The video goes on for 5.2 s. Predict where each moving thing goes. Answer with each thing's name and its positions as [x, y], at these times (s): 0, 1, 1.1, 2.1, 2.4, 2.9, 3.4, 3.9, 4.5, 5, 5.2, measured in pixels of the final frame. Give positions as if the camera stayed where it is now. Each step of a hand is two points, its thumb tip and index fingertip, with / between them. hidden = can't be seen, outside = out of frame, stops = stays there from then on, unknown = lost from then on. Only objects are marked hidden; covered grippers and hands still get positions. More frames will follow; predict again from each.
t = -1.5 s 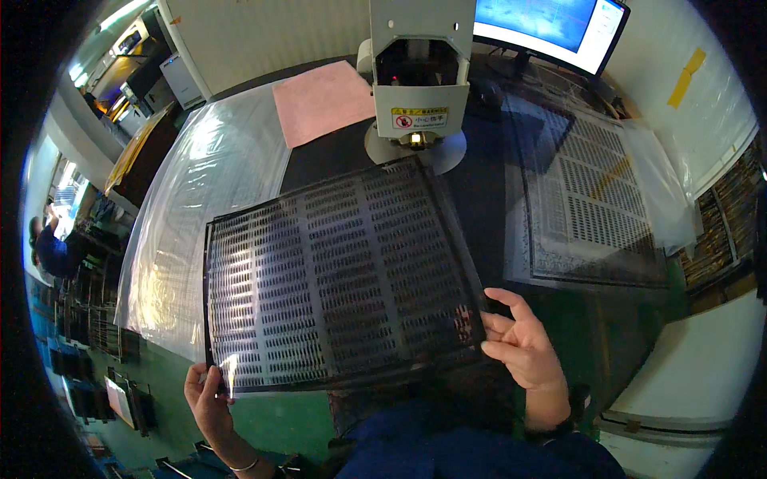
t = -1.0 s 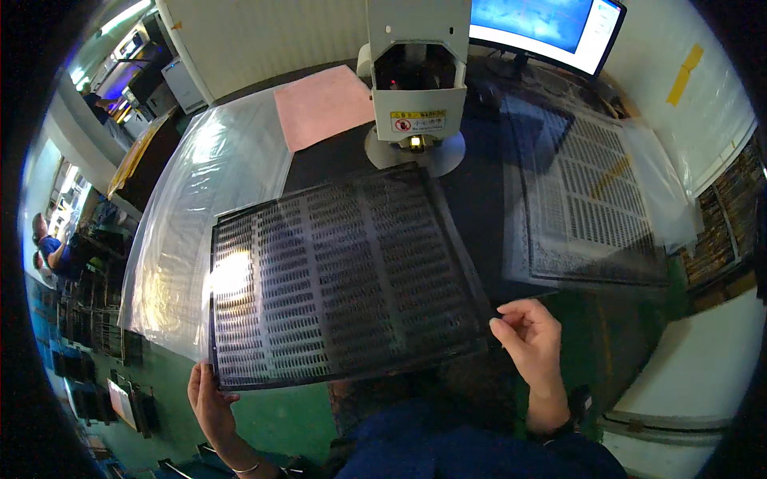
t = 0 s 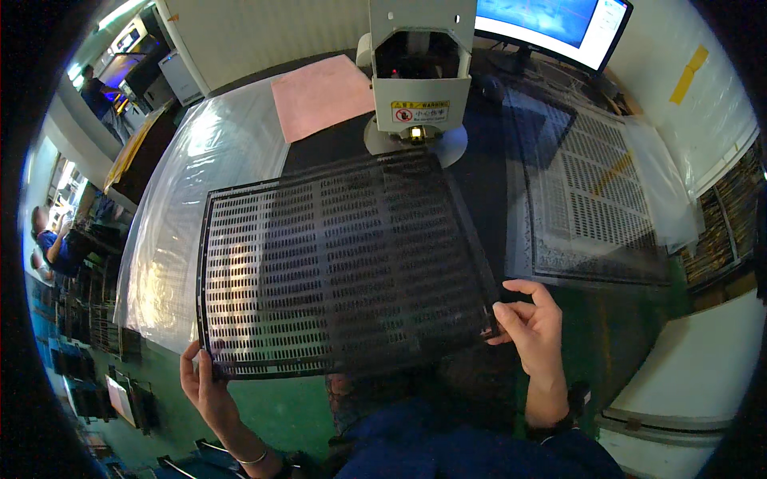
black patterned transparent film sheets: [340, 267] [339, 250] [339, 250] [339, 246] [342, 245] [328, 242] [359, 288] [492, 270] [502, 247] [503, 242] [504, 241]
left hand: [201, 354]/[199, 342] [201, 337]/[198, 325] [201, 337]/[198, 325] [203, 331]/[202, 320] [204, 330]/[203, 321] [209, 326]/[210, 317] [243, 379]/[261, 398] [354, 346]/[348, 355] [398, 366]/[385, 328] [395, 349]/[389, 315] [395, 347]/[388, 313]

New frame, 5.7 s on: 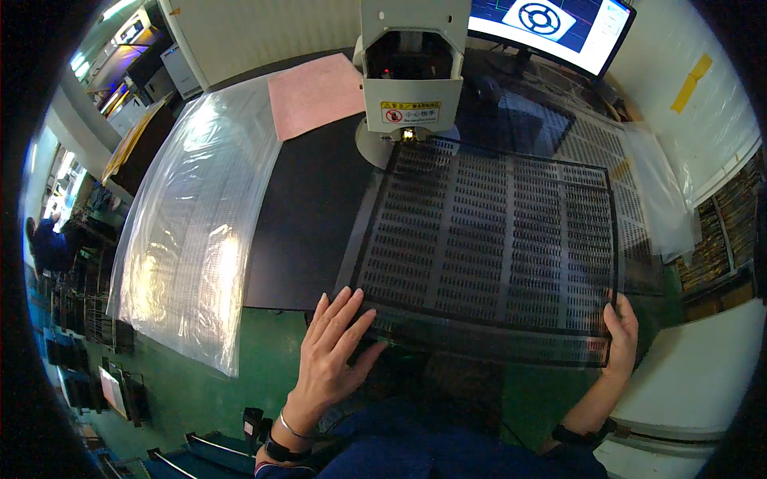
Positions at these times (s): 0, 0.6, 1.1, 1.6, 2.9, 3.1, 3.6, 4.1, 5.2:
black patterned transparent film sheets: [493, 244] [489, 244] [486, 266] [480, 290] [487, 249] [488, 246] [489, 247] [504, 240] [391, 337]
left hand: [378, 344]/[372, 311] [367, 345]/[354, 322] [339, 345]/[365, 351] [353, 355]/[357, 359] [344, 329]/[349, 328] [344, 327]/[350, 325] [345, 326]/[352, 325] [334, 329]/[347, 330] [280, 368]/[290, 337]
right hand: [611, 302]/[606, 293] [607, 302]/[603, 289] [609, 325]/[612, 297] [606, 336]/[610, 298] [612, 305]/[613, 279] [611, 303]/[613, 277] [606, 305]/[611, 280] [600, 306]/[606, 281] [615, 292]/[622, 246]

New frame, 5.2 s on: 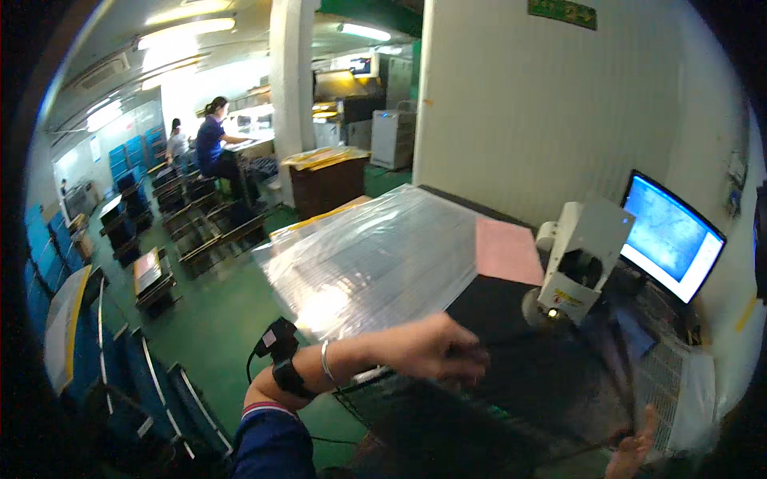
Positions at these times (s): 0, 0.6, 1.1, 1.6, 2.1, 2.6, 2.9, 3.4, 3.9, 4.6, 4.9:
black patterned transparent film sheets: [509, 401] [444, 367] [461, 369] [465, 368] [476, 362] [479, 357] [480, 356] [480, 355] [477, 355] [475, 370] [459, 378]
left hand: [476, 374]/[478, 367] [386, 389]/[389, 384] [353, 378]/[354, 380] [322, 355]/[316, 337] [338, 350]/[328, 331] [341, 343]/[336, 327] [343, 342]/[339, 325] [345, 339]/[338, 323] [345, 343]/[337, 327] [334, 347]/[329, 332] [334, 356]/[332, 343]
right hand: [629, 431]/[643, 406] [492, 469]/[495, 446] [513, 452]/[518, 431] [535, 430]/[537, 419] [552, 419]/[557, 407] [556, 410]/[562, 400] [557, 409]/[562, 398] [557, 407]/[562, 397] [555, 408]/[561, 396] [543, 444]/[551, 426] [525, 467]/[534, 460]

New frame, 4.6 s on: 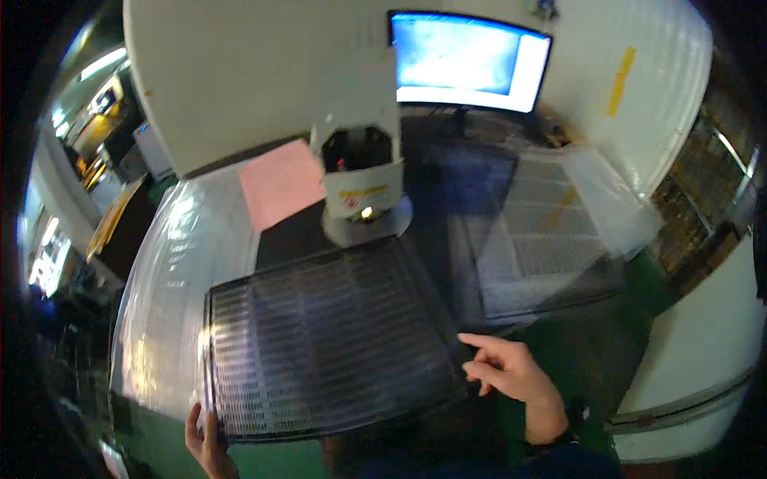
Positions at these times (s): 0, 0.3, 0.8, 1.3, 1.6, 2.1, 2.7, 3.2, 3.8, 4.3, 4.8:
black patterned transparent film sheets: [330, 344] [324, 360] [317, 362] [308, 340] [307, 332] [311, 327] stops
left hand: [212, 418]/[200, 404] [218, 428]/[209, 413] [210, 430]/[198, 418] [208, 415]/[192, 400] [210, 413]/[192, 395] [211, 408]/[193, 389] [212, 404]/[194, 386] stops
right hand: [469, 368]/[463, 339] [474, 390]/[477, 372] [453, 395]/[463, 358] [449, 352]/[454, 324] [449, 343]/[454, 316] [450, 332]/[453, 306] [450, 328]/[453, 302] stops

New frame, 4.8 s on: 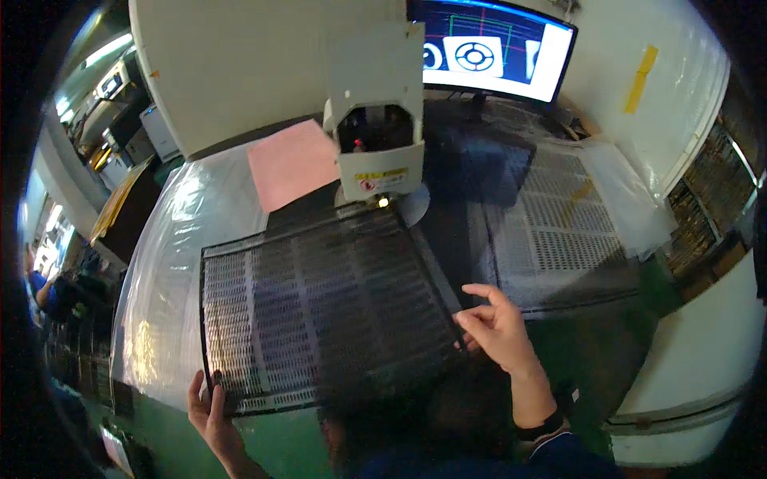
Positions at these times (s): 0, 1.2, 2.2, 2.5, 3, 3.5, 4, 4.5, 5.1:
black patterned transparent film sheets: [324, 311] [253, 319] hidden hidden [68, 379] [349, 292] [477, 314] [467, 305] [464, 290]
left hand: [218, 388]/[201, 370] [190, 436]/[171, 422] unknown
right hand: [462, 317]/[465, 291] [436, 386]/[426, 365] [236, 390]/[209, 357] [240, 402]/[209, 371] [252, 394]/[229, 359] [532, 332]/[529, 319] [600, 337]/[598, 329] [594, 332]/[593, 320] [587, 317]/[584, 306]

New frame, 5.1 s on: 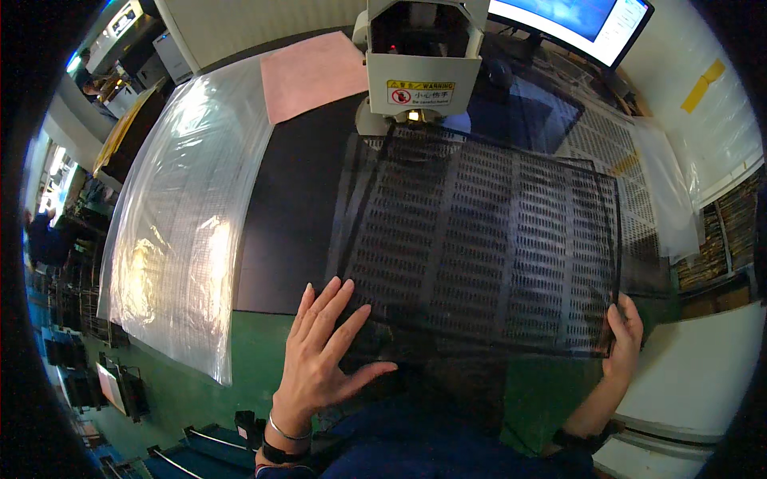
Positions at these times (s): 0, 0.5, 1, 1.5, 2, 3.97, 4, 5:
black patterned transparent film sheets: [489, 242] [487, 237] [486, 234] [486, 233] [496, 233] [94, 314] [92, 317] [509, 290]
right hand: [614, 308]/[612, 294] [613, 302]/[611, 288] [611, 299]/[609, 286] [612, 298]/[610, 283] [613, 303]/[611, 290] [561, 265]/[568, 225] [562, 265]/[569, 225] [613, 355]/[623, 321]

